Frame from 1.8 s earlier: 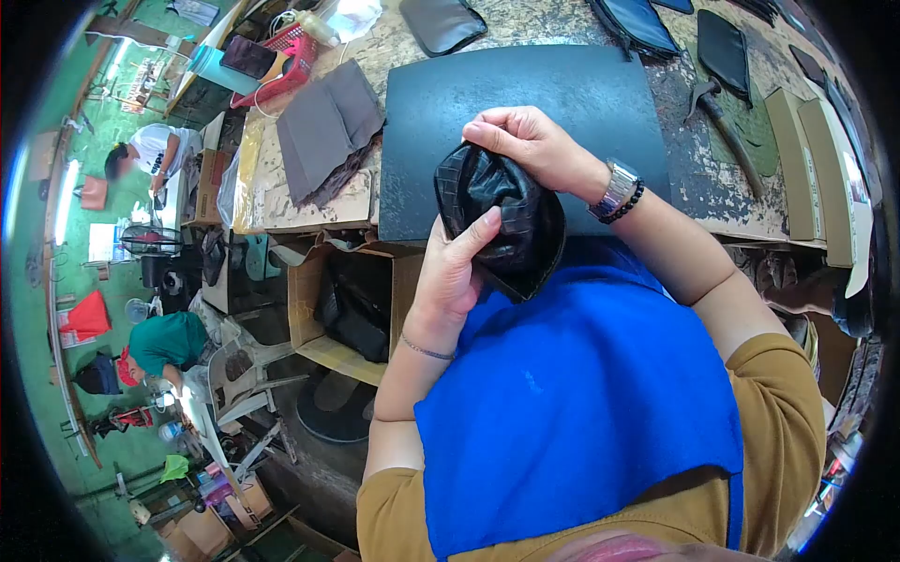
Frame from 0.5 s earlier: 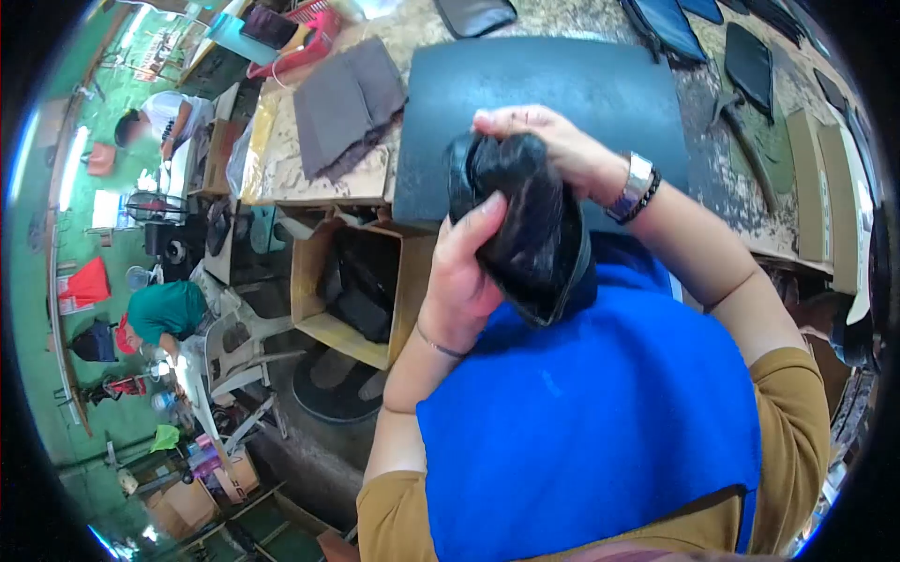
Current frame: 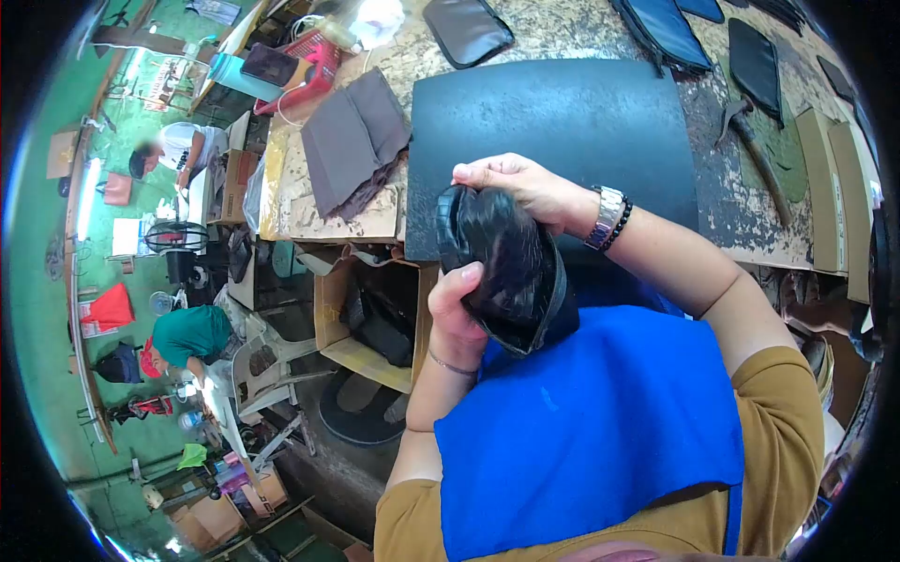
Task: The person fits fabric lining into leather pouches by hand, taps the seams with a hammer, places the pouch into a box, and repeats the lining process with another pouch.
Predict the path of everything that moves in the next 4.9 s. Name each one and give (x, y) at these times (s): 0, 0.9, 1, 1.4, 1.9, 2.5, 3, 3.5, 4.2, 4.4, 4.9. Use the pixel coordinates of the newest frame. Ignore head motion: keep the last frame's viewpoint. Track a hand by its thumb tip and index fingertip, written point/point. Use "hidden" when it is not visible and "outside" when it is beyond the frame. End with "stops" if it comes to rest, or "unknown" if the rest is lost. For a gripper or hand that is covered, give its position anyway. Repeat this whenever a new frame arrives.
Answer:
black textured leather zip pouch: (506, 267) (489, 203) (479, 219) (486, 226) (497, 220) (503, 218) (504, 213) (507, 209) (515, 227) (520, 241) (501, 226)
left hand: (474, 267)/(498, 215) (421, 237)/(441, 202) (421, 233)/(443, 210) (363, 207)/(438, 169) (456, 181)/(444, 151) (451, 205)/(471, 181) (476, 198)/(475, 172) (476, 202)/(491, 180) (454, 189)/(494, 180) (453, 208)/(498, 192) (422, 181)/(468, 173)
right hand: (459, 170)/(454, 195) (577, 96)/(533, 97) (567, 134)/(532, 73) (512, 180)/(452, 155) (491, 167)/(477, 147) (483, 161)/(480, 158) (488, 170)/(493, 171) (488, 146)/(499, 156) (487, 143)/(481, 163) (488, 150)/(484, 174) (506, 143)/(494, 169)

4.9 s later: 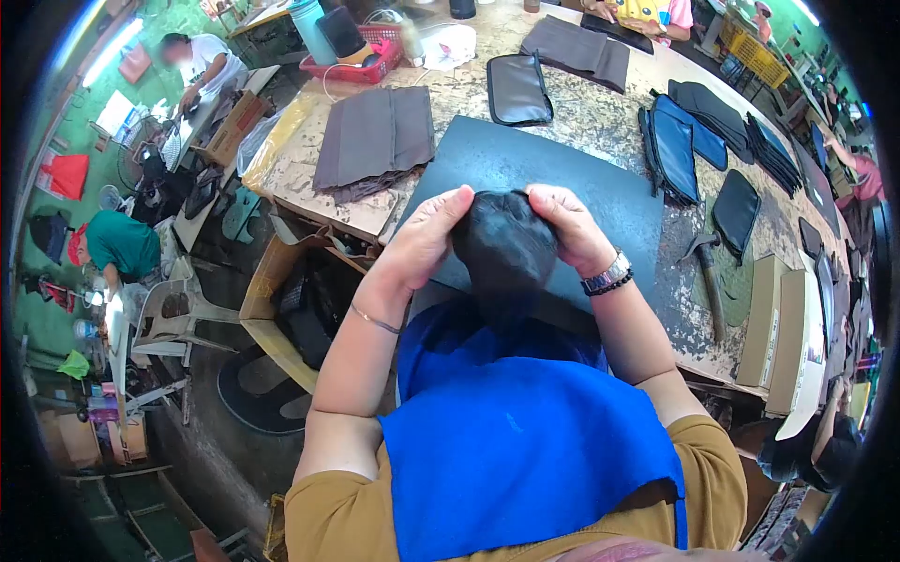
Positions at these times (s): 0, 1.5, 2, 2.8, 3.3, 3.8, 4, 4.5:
black textured leather zip pouch: (503, 253) (494, 215) (536, 209) (513, 219) (521, 223) (523, 230) (526, 235) (527, 243)
left hand: (464, 188)/(496, 201) (448, 167)/(476, 163) (505, 254)/(499, 218) (505, 265)/(502, 241) (515, 279)/(517, 251) (526, 272)/(519, 267) (525, 282)/(519, 265) (516, 292)/(520, 262)
right hand: (534, 192)/(514, 208) (513, 216)/(488, 204) (511, 269)/(495, 238) (518, 286)/(517, 255) (531, 261)/(535, 253) (539, 288)/(539, 249) (539, 293)/(535, 256) (545, 294)/(542, 278)

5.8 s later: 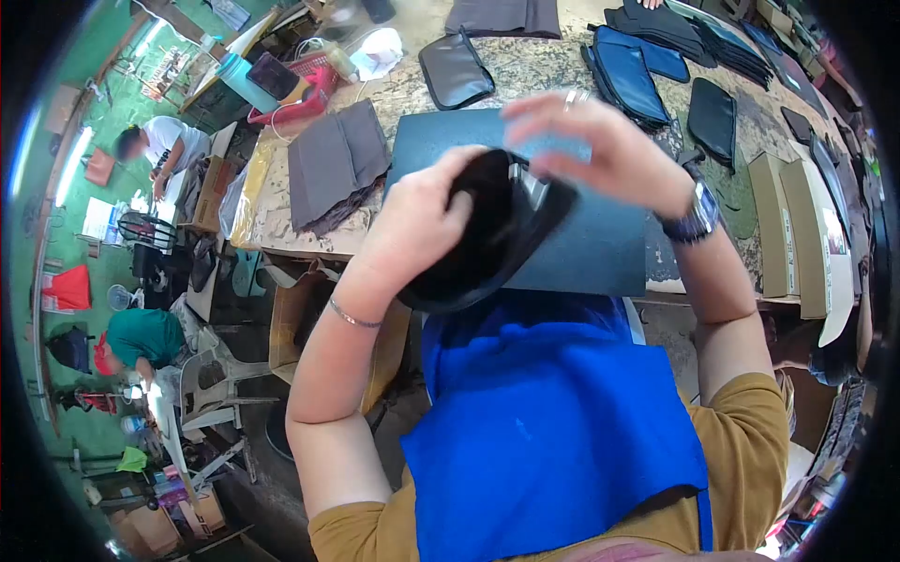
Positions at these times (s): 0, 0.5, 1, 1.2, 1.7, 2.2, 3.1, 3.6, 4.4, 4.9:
black textured leather zip pouch: (489, 229) (474, 214) (481, 229) (483, 232) (483, 234) (484, 233) (477, 234) (471, 240) stops
left hand: (464, 197)/(477, 154) (453, 161)/(446, 150) (450, 181)/(447, 173) (460, 183)/(456, 174) (472, 193)/(458, 184) (461, 186)/(456, 184) (455, 203)/(452, 196) (452, 212)/(453, 205) (460, 197)/(439, 180) (450, 199)/(440, 187)
right hand: (536, 170)/(514, 138) (482, 166)/(475, 152) (478, 186)/(472, 171) (484, 182)/(477, 169) (476, 181)/(477, 179) (482, 186)/(482, 178) (485, 201)/(486, 189) (489, 211)/(488, 207) (483, 196)/(476, 191) (469, 196)/(468, 185)

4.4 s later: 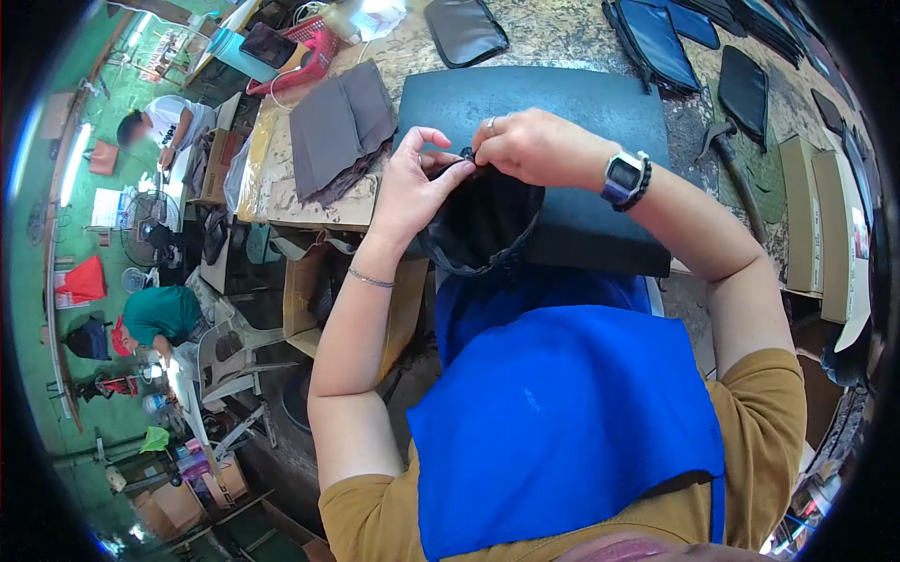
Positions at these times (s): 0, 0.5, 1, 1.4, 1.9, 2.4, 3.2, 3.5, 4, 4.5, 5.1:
black textured leather zip pouch: (482, 215) (489, 218) (519, 234) (468, 177) (471, 169) (461, 157) (493, 203) (466, 190) (476, 164) stops
brown fabric lining piece: (342, 129) (342, 129) (342, 129) (342, 129) (342, 129) (342, 129) (342, 129) (342, 129) (342, 129) (342, 129) (322, 10)
left hand: (472, 166)/(447, 146) (461, 167)/(449, 155) (468, 224)/(453, 153) (451, 182)/(426, 133) (465, 210)/(447, 169) (445, 204)/(444, 172) (454, 155)/(449, 125) (422, 117)/(418, 97) (408, 169)/(390, 122) (332, 170)/(308, 162) (330, 163)/(318, 162)
right hand: (497, 164)/(489, 159) (482, 164)/(480, 151) (498, 179)/(462, 168) (460, 167)/(441, 152) (482, 187)/(477, 188) (476, 193)/(478, 198) (496, 152)/(478, 119) (523, 422)/(482, 434) (561, 518)/(485, 536) (353, 117)/(332, 122) outside

